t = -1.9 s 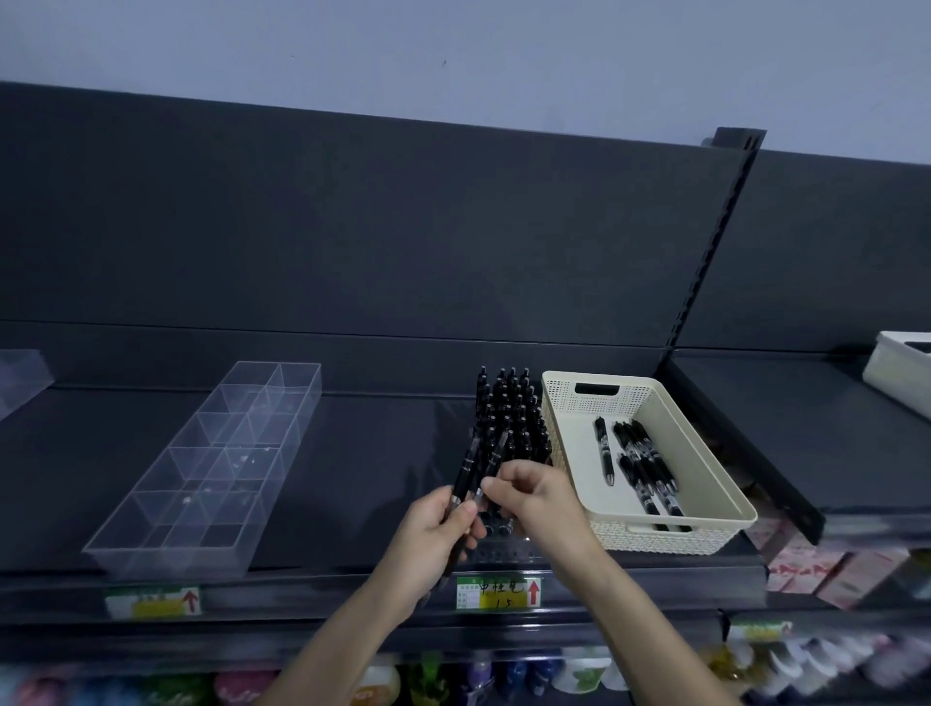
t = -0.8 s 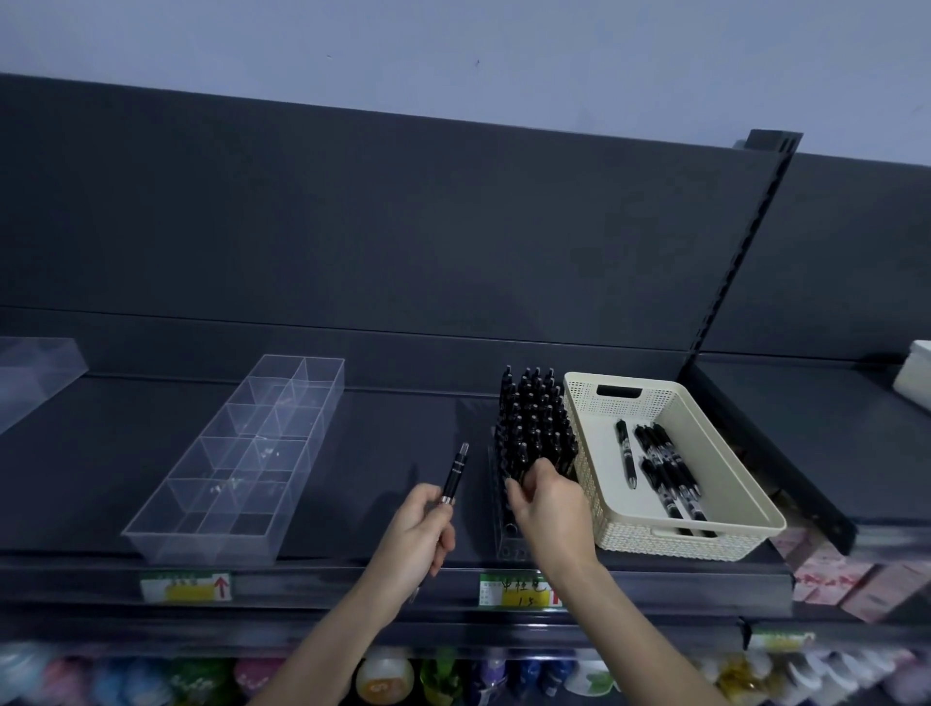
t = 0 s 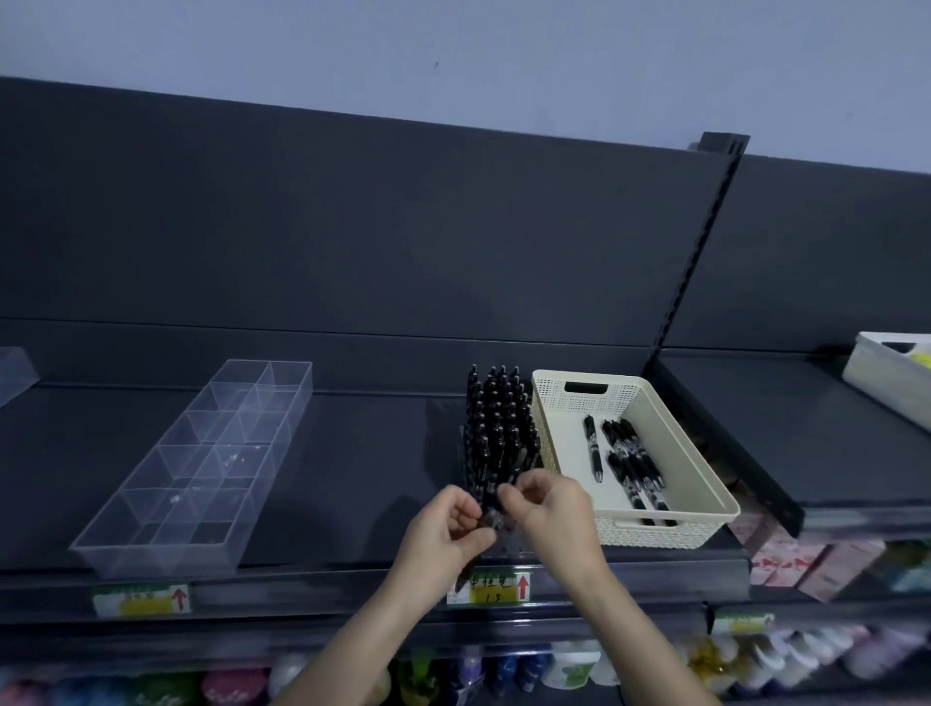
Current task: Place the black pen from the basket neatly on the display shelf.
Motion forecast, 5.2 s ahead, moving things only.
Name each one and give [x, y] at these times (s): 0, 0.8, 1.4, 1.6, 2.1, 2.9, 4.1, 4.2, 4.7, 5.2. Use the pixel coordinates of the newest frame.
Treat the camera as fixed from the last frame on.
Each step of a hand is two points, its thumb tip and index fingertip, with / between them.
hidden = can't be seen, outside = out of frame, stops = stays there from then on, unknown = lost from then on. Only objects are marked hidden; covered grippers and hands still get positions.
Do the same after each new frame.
black pen: [487, 517] [505, 475] hidden hidden hidden hidden hidden hidden hidden hidden
bunch of black pens: [631, 464] [631, 464] [631, 464] [631, 464] [636, 455] [603, 449] [591, 460] [595, 451] [669, 423] [568, 477]
black pen: hidden hidden hidden hidden hidden hidden [671, 462] [687, 459] [753, 446] [645, 509]
left hand: [490, 530]/[478, 521] [460, 519]/[484, 504] [568, 490]/[583, 476] [619, 462]/[626, 451] [637, 494]/[589, 439] [587, 437]/[571, 430] [601, 456]/[586, 446] [601, 455]/[592, 450] [703, 411]/[702, 412] [626, 483]/[614, 472]
right hand: [497, 482]/[507, 507] [500, 468]/[509, 486] [634, 478]/[629, 464] [676, 472]/[667, 463] [662, 468]/[655, 463] [612, 461]/[632, 463] [652, 442]/[658, 442] [665, 438]/[670, 440] [728, 430]/[724, 438] [611, 507]/[615, 514]

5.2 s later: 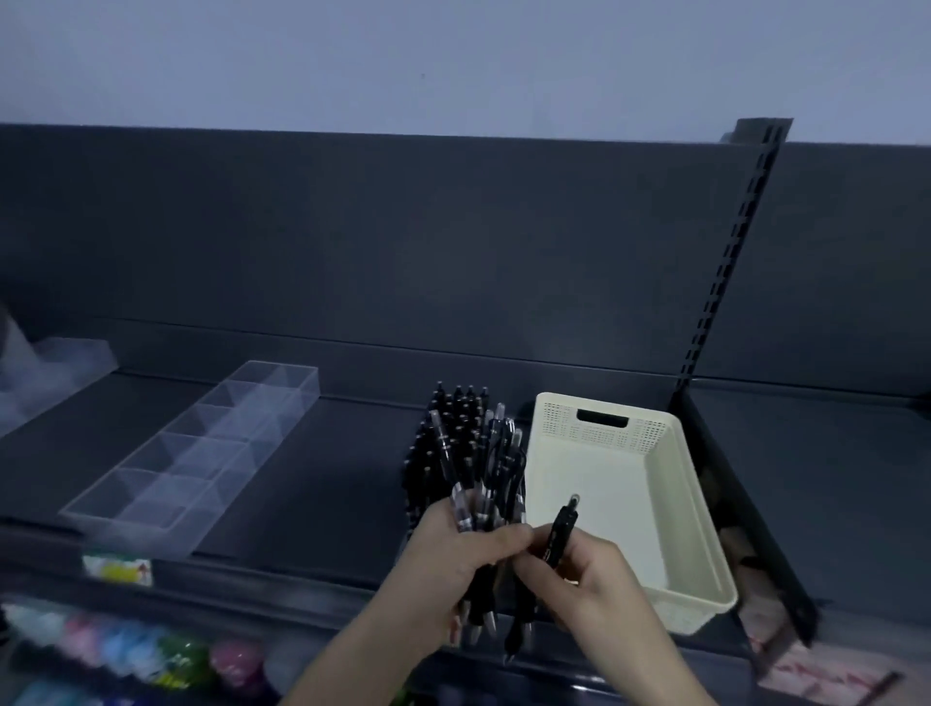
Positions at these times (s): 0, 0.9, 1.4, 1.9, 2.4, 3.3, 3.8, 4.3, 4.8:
bunch of black pens: [477, 517] [305, 539] [336, 536] [348, 539] [334, 541] [334, 536] [316, 529] [303, 531] [324, 538]
black pen: [544, 571] [461, 520] [452, 519] hidden hidden hidden hidden hidden hidden
black pen: hidden hidden hidden [384, 546] [480, 491] hidden hidden hidden hidden
black pen: hidden hidden hidden hidden hidden [373, 545] [448, 496] [413, 524] hidden
left hand: [533, 534]/[524, 519] [336, 549]/[338, 551] [367, 550]/[360, 550] [388, 558]/[393, 550] [365, 546]/[358, 558] [373, 562]/[367, 552] [336, 535]/[351, 542] [327, 543]/[326, 551] [349, 546]/[353, 555]
right hand: [508, 560]/[501, 570] [457, 515]/[459, 525] [452, 512]/[451, 530] [384, 531]/[377, 560] [477, 486]/[481, 504] [376, 525]/[383, 571] [441, 485]/[442, 509] [400, 501]/[418, 516] [385, 517]/[379, 538]

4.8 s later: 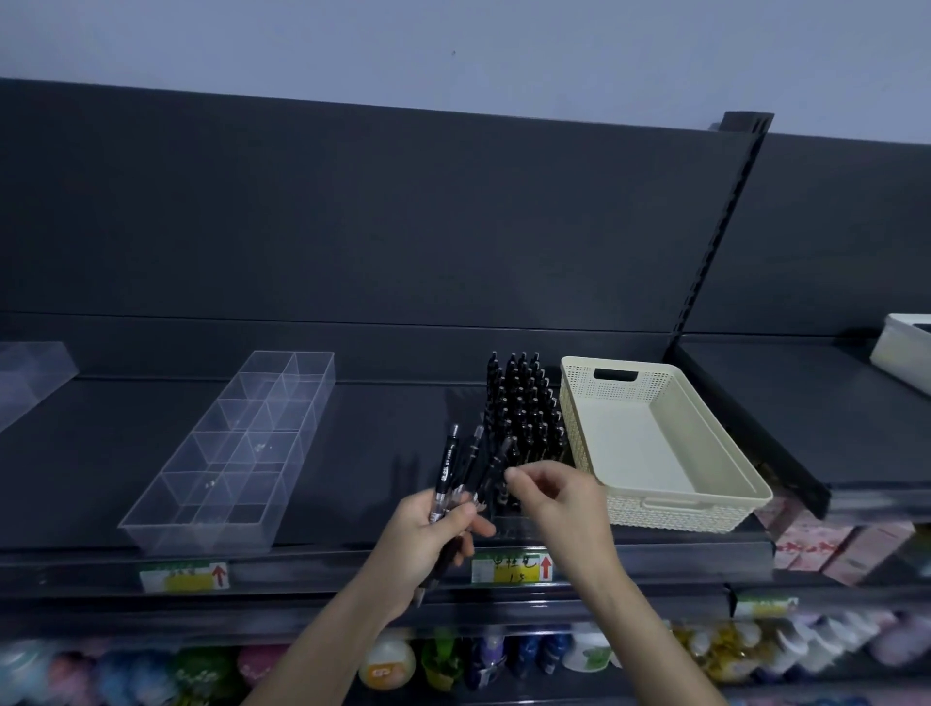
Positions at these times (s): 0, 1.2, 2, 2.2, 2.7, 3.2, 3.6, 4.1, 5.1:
bunch of black pens: [454, 498] [434, 497] [490, 500] [495, 497] hidden hidden hidden hidden hidden
black pen: [489, 480] [531, 471] hidden hidden hidden hidden hidden hidden hidden
black pen: hidden hidden [532, 491] [541, 493] [548, 474] hidden hidden hidden hidden
black pen: hidden hidden hidden hidden [457, 482] [513, 503] [594, 488] [566, 479] [558, 474]
left hand: [472, 503]/[480, 510] [444, 503]/[458, 499] [510, 513]/[519, 517] [515, 513]/[523, 509] [449, 501]/[456, 505] [506, 520]/[513, 508] [507, 517]/[517, 495] [489, 529]/[509, 496] [502, 524]/[508, 506]
right hand: [506, 471]/[504, 490] [523, 463]/[530, 468] [534, 481]/[542, 509] [528, 482]/[535, 510] [541, 461]/[548, 478] [537, 490]/[534, 499] [589, 476]/[596, 490] [558, 465]/[572, 476] [553, 480]/[560, 478]

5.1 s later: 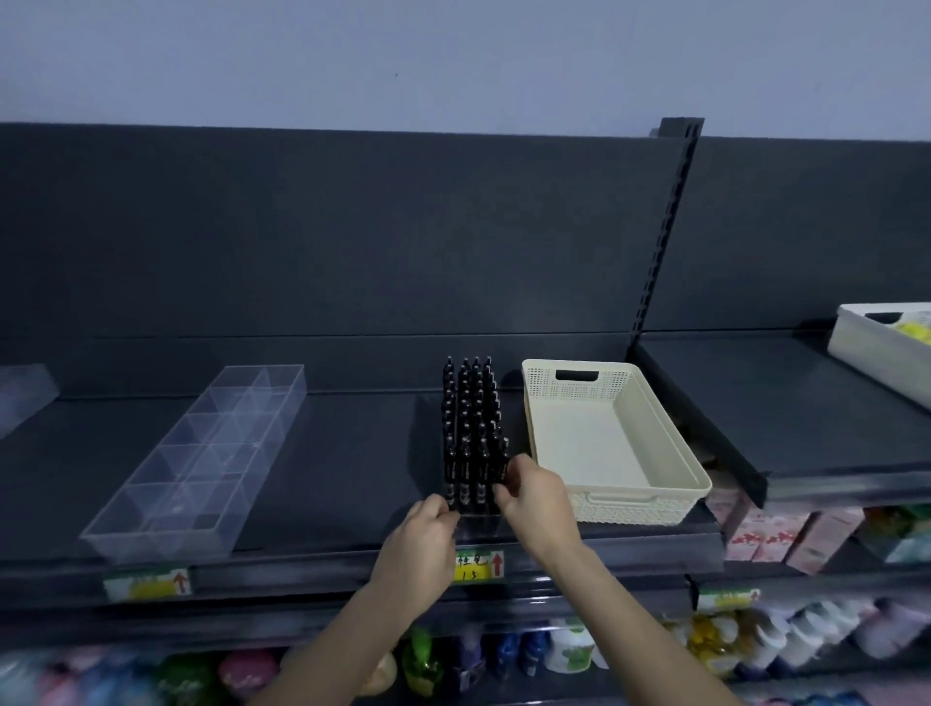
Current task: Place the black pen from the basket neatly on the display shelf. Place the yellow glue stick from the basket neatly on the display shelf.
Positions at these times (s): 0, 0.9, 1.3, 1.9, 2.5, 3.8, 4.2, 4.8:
cream plastic basket: [607, 440] [607, 440] [607, 440] [607, 440] [614, 431] outside stops
white basket of yellow glue sticks: [889, 348] [889, 348] [889, 348] [889, 348] [889, 348] [889, 348] outside outside
left hand: [449, 523]/[460, 506] [448, 519]/[462, 496] [449, 519]/[462, 494] [567, 506]/[577, 483] [549, 451]/[543, 432] outside outside outside
right hand: [497, 479]/[506, 476] [490, 425]/[485, 422] [499, 429]/[493, 433] [639, 441]/[630, 438] [716, 458]/[682, 422] outside outside outside

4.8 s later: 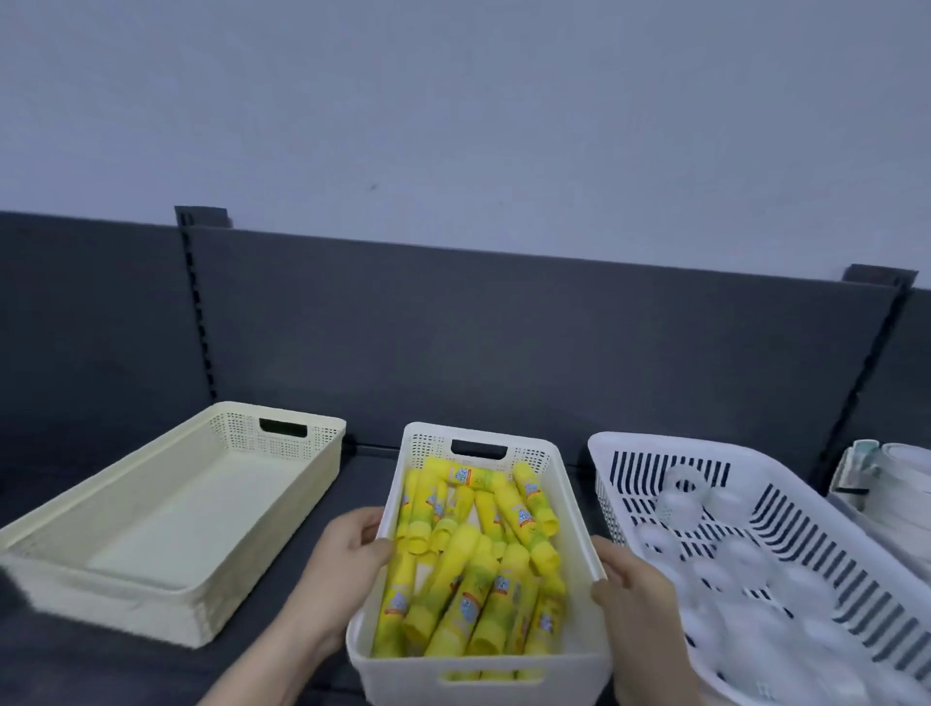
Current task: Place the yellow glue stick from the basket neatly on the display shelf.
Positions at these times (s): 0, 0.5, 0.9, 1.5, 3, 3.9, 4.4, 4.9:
white basket of yellow glue sticks: [477, 560] [297, 583] outside hidden outside outside outside outside
left hand: [387, 556]/[425, 527] [111, 655]/[137, 552] unknown
right hand: [587, 588]/[554, 558] [419, 593]/[429, 501] outside unknown

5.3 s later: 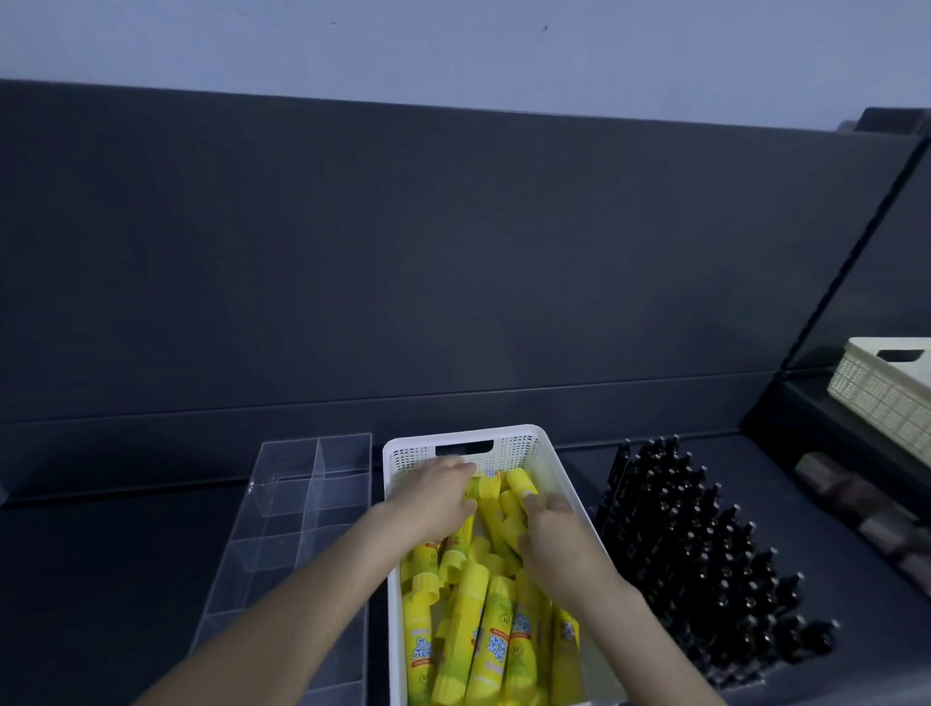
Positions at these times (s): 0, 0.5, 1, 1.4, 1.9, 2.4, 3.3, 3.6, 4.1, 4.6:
yellow glue stick: hidden hidden [553, 481] [478, 459] [238, 432] [204, 458] [100, 452] stops
yellow glue stick: hidden hidden [523, 513] [461, 501] [198, 493] [143, 514] [210, 498] [286, 422] [295, 462] [292, 464]
pair of yellow glue sticks: hidden [473, 483] [462, 523] [409, 493] [153, 483] [112, 503] [177, 478] [151, 495] [147, 507] [166, 502]
left hand: [472, 498]/[470, 465] [498, 475]/[474, 461] [480, 537]/[457, 506] [455, 499]/[454, 479] [216, 477]/[188, 470] [161, 504]/[136, 489] [226, 489]/[207, 464] [195, 489]/[171, 492] [188, 500]/[162, 493] [209, 496]/[186, 481]
right hand: [535, 522]/[525, 488] [502, 534]/[520, 519] [519, 502]/[528, 477] [458, 477]/[457, 457] [309, 435]/[308, 424] [268, 461]/[284, 458] [215, 474]/[225, 475] [297, 406]/[295, 405] [297, 449]/[306, 434] [305, 449]/[313, 430]

